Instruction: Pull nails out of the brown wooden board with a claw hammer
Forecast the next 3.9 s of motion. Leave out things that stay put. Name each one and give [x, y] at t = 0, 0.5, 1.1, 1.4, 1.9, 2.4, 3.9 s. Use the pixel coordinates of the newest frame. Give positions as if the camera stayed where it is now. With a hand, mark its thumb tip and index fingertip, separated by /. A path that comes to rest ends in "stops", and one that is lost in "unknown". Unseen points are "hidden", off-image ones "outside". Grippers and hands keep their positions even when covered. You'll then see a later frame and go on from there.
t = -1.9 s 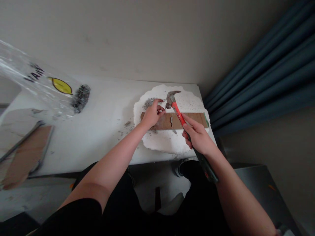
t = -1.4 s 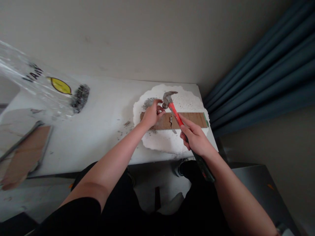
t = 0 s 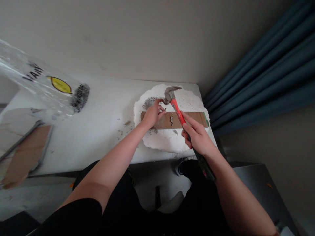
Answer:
claw hammer with red and black handle: [184, 123] [183, 123] [182, 125] [181, 127] [181, 129] [181, 130] [189, 129]
left hand: [164, 112]/[163, 101] [164, 113]/[163, 100] [161, 113]/[161, 99] [157, 106]/[154, 96] [129, 100]/[127, 95] [121, 149]/[122, 145] [158, 109]/[158, 106]
right hand: [182, 124]/[178, 113] [183, 124]/[180, 113] [181, 126]/[177, 115] [179, 128]/[176, 118] [180, 129]/[177, 120] [179, 129]/[178, 119] [187, 128]/[183, 120]

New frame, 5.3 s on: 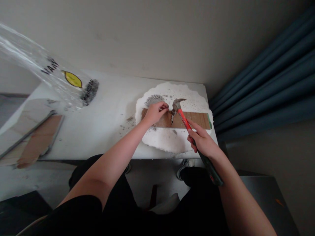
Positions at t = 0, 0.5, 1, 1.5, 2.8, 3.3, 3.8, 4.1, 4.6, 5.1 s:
claw hammer with red and black handle: [190, 130] [193, 124] [187, 124] [184, 125] [185, 125] [186, 123] [188, 124] [188, 124] [182, 125] [182, 126]
left hand: [167, 110]/[168, 109] [167, 110]/[168, 107] [168, 110]/[167, 102] [168, 110]/[167, 102] [168, 111]/[168, 100] stops
right hand: [188, 129]/[185, 120] [191, 125]/[189, 113] [186, 123]/[183, 111] [184, 124]/[181, 112] [185, 125]/[183, 113] [184, 125]/[181, 113] [185, 125]/[182, 113] [186, 125]/[184, 112] [182, 126]/[179, 114] [181, 127]/[178, 115]

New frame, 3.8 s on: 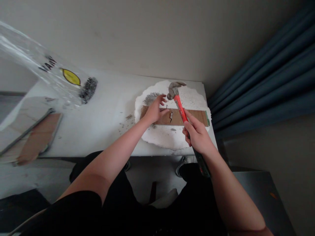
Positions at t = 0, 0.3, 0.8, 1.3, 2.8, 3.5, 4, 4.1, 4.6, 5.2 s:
claw hammer with red and black handle: [185, 121] [186, 120] [180, 122] [179, 123] [190, 125] stops
small metal nail: hidden hidden hidden hidden hidden [129, 100] [160, 101] [165, 104] [168, 107] [168, 107]
left hand: [166, 111]/[165, 97] [164, 109]/[165, 98] [165, 109]/[164, 98] [164, 110]/[164, 97] [135, 129]/[136, 128] [130, 103]/[129, 97] [160, 102]/[158, 102] [164, 104]/[163, 104] [167, 108]/[167, 107] [168, 108]/[168, 108]
right hand: [182, 122]/[180, 110] [183, 121]/[181, 109] [180, 123]/[177, 111] [178, 123]/[176, 112] [187, 124]/[186, 114] stops

